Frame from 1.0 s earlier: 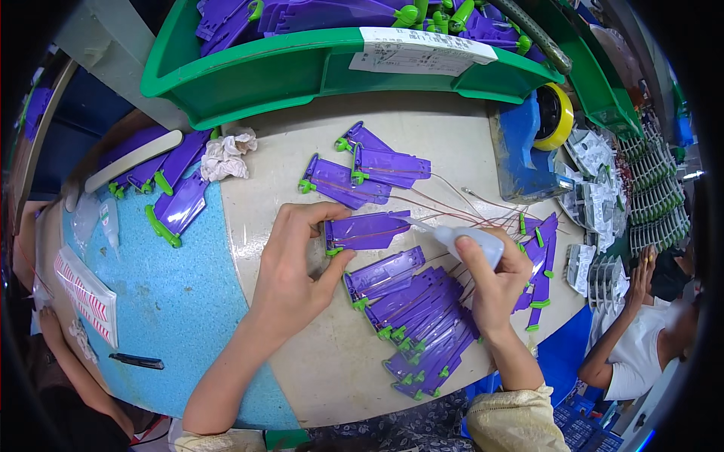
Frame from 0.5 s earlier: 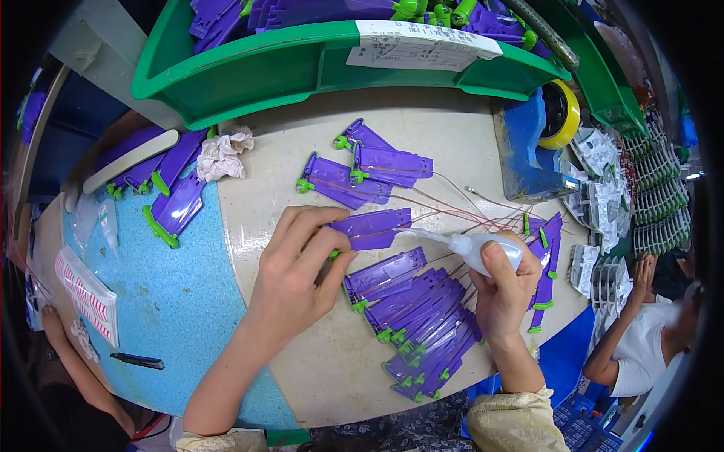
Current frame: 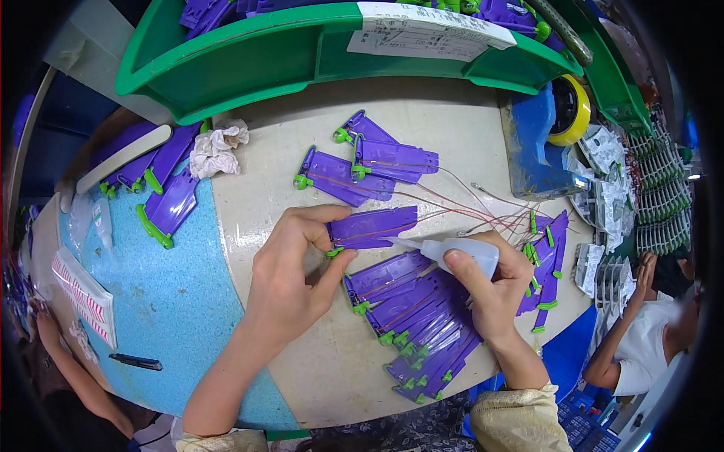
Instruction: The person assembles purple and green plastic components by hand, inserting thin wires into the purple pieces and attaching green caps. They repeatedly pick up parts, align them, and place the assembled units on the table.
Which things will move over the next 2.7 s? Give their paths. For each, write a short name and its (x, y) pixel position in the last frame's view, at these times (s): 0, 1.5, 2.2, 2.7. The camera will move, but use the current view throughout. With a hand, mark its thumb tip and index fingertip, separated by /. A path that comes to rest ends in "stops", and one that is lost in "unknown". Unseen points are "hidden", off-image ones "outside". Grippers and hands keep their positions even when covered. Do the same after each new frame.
translucent glue bottle: (465, 255) (517, 277) (518, 278) (470, 280)
purple plastic piece with green cap and wire: (371, 228) (351, 198) (341, 198) (339, 202)
purple plastic piece with green cap and wire: (385, 278) (385, 278) (385, 278) (369, 269)
left hand: (347, 250)/(323, 243) (324, 225)/(285, 140) (315, 224)/(317, 177) (346, 279)/(348, 242)
right hand: (445, 255)/(449, 249) (531, 261)/(521, 277) (537, 262)/(523, 274) (457, 275)/(457, 273)

